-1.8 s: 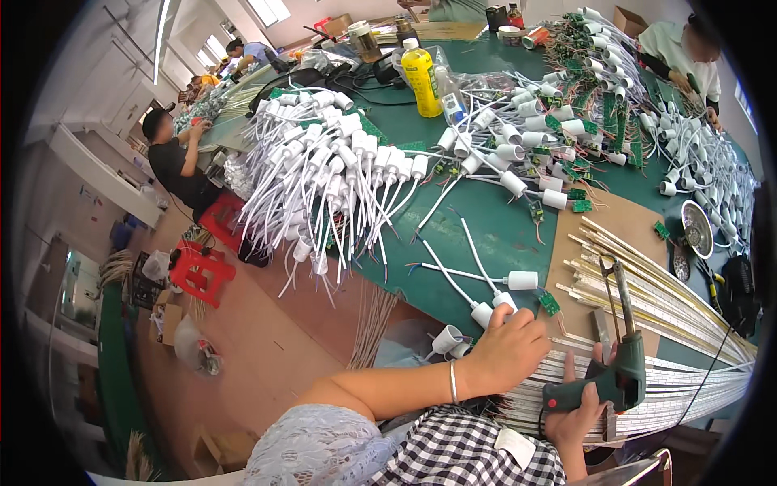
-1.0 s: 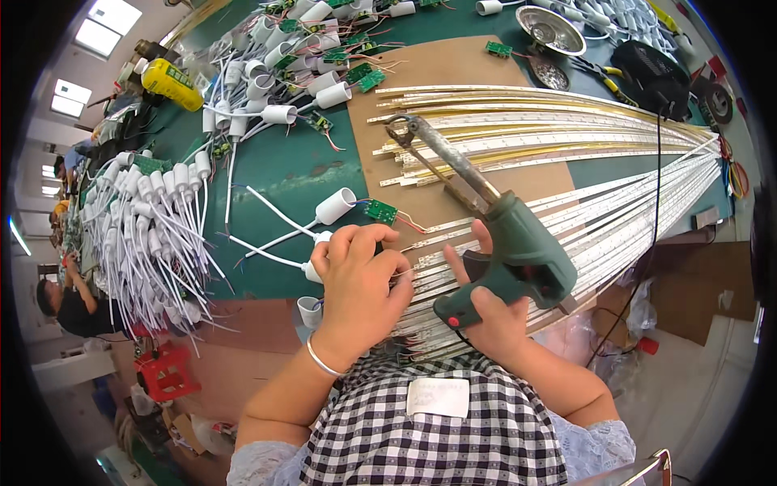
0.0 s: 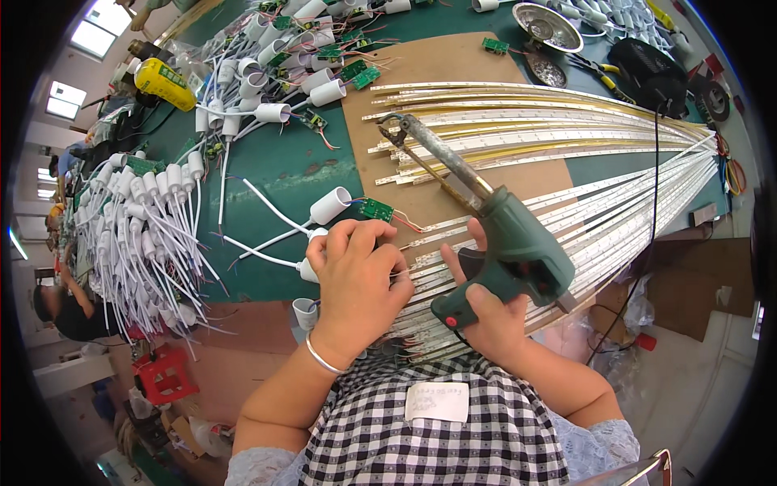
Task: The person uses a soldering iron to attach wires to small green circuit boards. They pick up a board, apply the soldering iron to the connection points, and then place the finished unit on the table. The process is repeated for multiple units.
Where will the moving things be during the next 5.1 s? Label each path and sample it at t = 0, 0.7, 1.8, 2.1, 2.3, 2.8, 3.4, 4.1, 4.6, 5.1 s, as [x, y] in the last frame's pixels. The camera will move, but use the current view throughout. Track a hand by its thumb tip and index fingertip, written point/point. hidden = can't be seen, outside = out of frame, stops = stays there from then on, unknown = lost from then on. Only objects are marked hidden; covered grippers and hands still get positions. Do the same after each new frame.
green soldering gun: [518, 243] [535, 340] [529, 338] [525, 337] [547, 337] [535, 232] [523, 236] [518, 240] [537, 241] [536, 338]
right hand: [460, 293]/[482, 227] [513, 366]/[515, 334] [506, 365]/[508, 339] [506, 367]/[508, 336] [518, 366]/[518, 331] [496, 293]/[498, 219] [473, 290]/[481, 224] [469, 292]/[482, 224] [490, 298]/[492, 232] [512, 363]/[515, 332]

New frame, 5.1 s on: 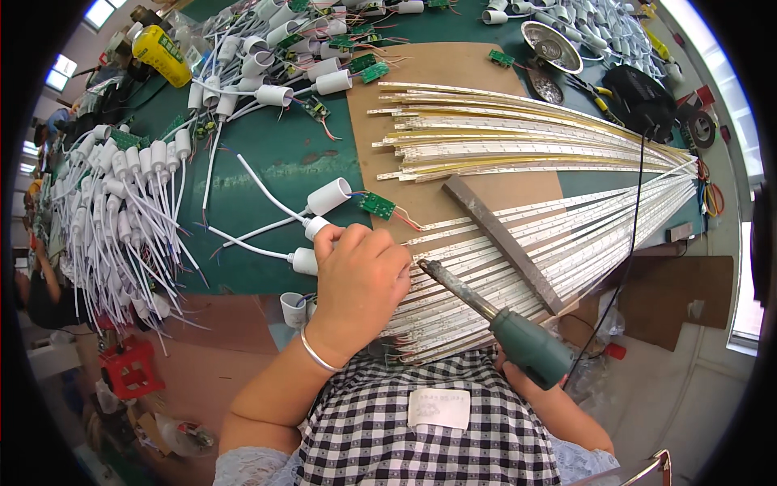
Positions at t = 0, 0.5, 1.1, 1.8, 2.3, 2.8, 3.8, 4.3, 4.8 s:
green soldering gun: [522, 339] [536, 340] [561, 318] [583, 310] [571, 263] [525, 235] [538, 261] [561, 291] [490, 328]
white socket with cable and green circuit board: [274, 96] [274, 96] [274, 96] [272, 91] [338, 195] [414, 279] [451, 284] [436, 266] hidden
left hand: [399, 267]/[402, 268] [400, 268]/[401, 269] [402, 270]/[404, 267] [295, 118]/[318, 96] [411, 264]/[414, 205] [440, 312]/[451, 258] [468, 311]/[471, 271] [444, 284]/[453, 248] [470, 313]/[474, 271]
right hand: [498, 363]/[501, 333] [503, 366]/[504, 330] [527, 348]/[528, 309] [553, 335]/[539, 304] [510, 305]/[512, 286] [466, 287]/[468, 277] [476, 280]/[487, 265] [493, 295]/[512, 265] [471, 309]/[513, 289]

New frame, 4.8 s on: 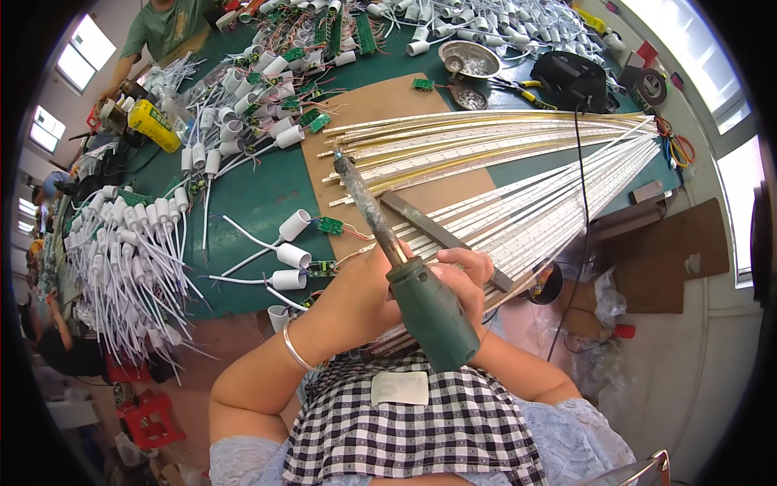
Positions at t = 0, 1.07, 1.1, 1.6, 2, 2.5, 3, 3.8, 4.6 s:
green soldering gun: [426, 305] [495, 257] [511, 243] [475, 238] [482, 235] [502, 227] [482, 231] [468, 237] [499, 257]
white socket with cable and green circuit board: hidden [392, 304] [391, 303] [395, 285] [392, 294] [377, 290] [378, 296] [382, 309] [273, 243]
left hand: [413, 298]/[407, 262] [410, 320]/[420, 275] [409, 317]/[420, 277] [404, 295]/[405, 269] [402, 308]/[408, 275] [402, 293]/[410, 283] [408, 297]/[410, 291] [410, 314]/[406, 288] [323, 252]/[322, 247]
right hand: [412, 294]/[433, 267] [436, 285]/[443, 265] [446, 277]/[451, 260] [424, 291]/[429, 279] [432, 283]/[432, 274] [445, 270]/[445, 266] [436, 278]/[437, 269] [430, 290]/[429, 273] [455, 309]/[455, 281]

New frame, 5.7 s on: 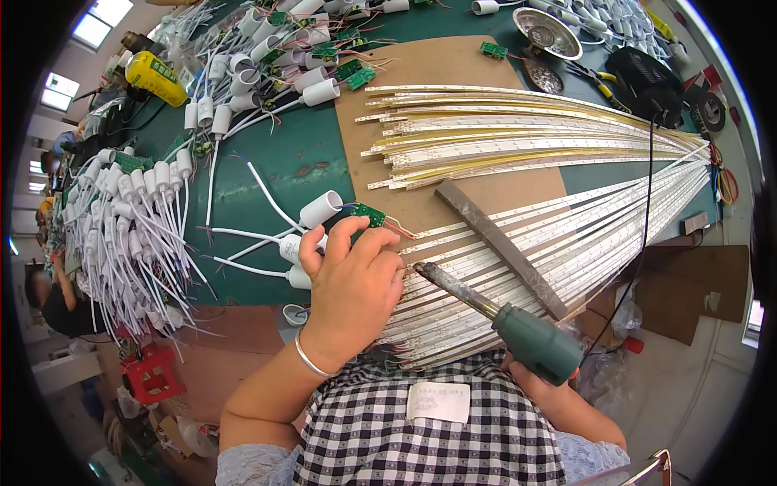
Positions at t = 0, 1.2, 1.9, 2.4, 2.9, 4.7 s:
green soldering gun: [529, 338] [559, 330] [526, 241] [516, 242] [516, 244] [533, 339]
right hand: [505, 369]/[503, 344] [520, 363]/[523, 324] [479, 302]/[492, 224] [465, 300]/[477, 234] [463, 303]/[474, 237] [508, 364]/[506, 342]

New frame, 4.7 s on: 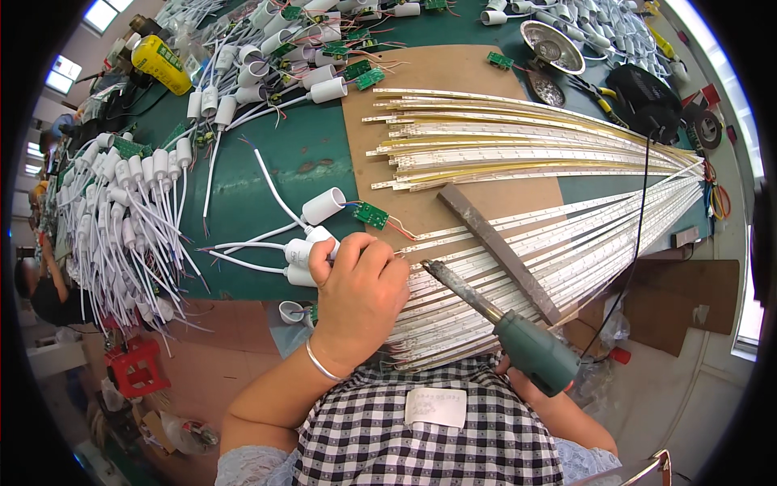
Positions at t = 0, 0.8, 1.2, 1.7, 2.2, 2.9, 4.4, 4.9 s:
green soldering gun: [527, 344] [522, 239] [518, 241] [518, 240] [499, 246] [523, 249] [519, 348] [554, 340]
right hand: [502, 368]/[500, 346] [485, 290]/[494, 227] [477, 292]/[483, 233] [480, 289]/[490, 228] [462, 300]/[469, 234] [482, 303]/[488, 239] [494, 372]/[499, 340] [522, 368]/[527, 323]

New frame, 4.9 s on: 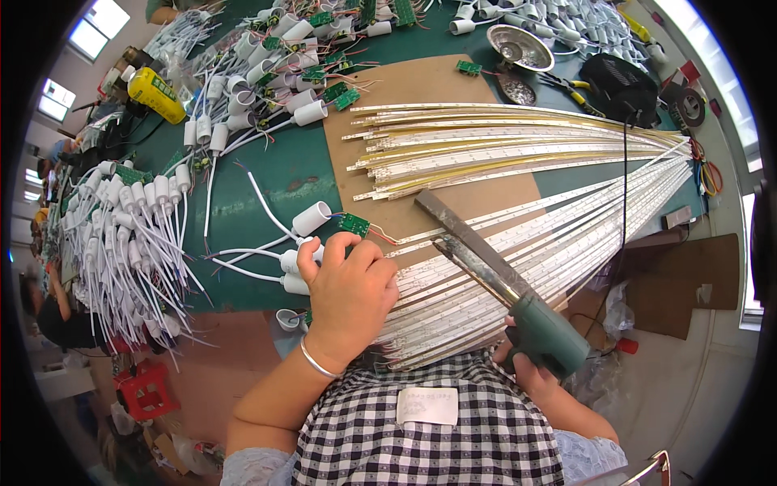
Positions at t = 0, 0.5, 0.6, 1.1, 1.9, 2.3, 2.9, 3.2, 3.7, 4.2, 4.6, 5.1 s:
green soldering gun: [543, 330] [525, 336] [521, 335] [511, 333] [631, 288] [529, 328] [525, 332] [604, 297] [688, 229] [642, 271] [652, 111] [540, 82]
left hand: [389, 276]/[389, 277] [388, 276]/[388, 276] [388, 276]/[388, 276] [389, 278]/[390, 277] [387, 275]/[386, 276] [389, 278]/[390, 277] [391, 281]/[393, 273] [391, 278]/[392, 276] [389, 273]/[391, 273] [347, 245]/[341, 215] [347, 243]/[331, 201] [340, 256]/[332, 222]
right hand: [513, 361]/[515, 317] [502, 368]/[507, 324] [499, 364]/[504, 327] [493, 364]/[491, 345] [596, 321]/[597, 281] [510, 360]/[504, 341] [504, 362]/[501, 334] [575, 324]/[576, 281] [662, 255]/[663, 213] [608, 290]/[609, 262] [665, 123]/[638, 103] [548, 85]/[535, 99]

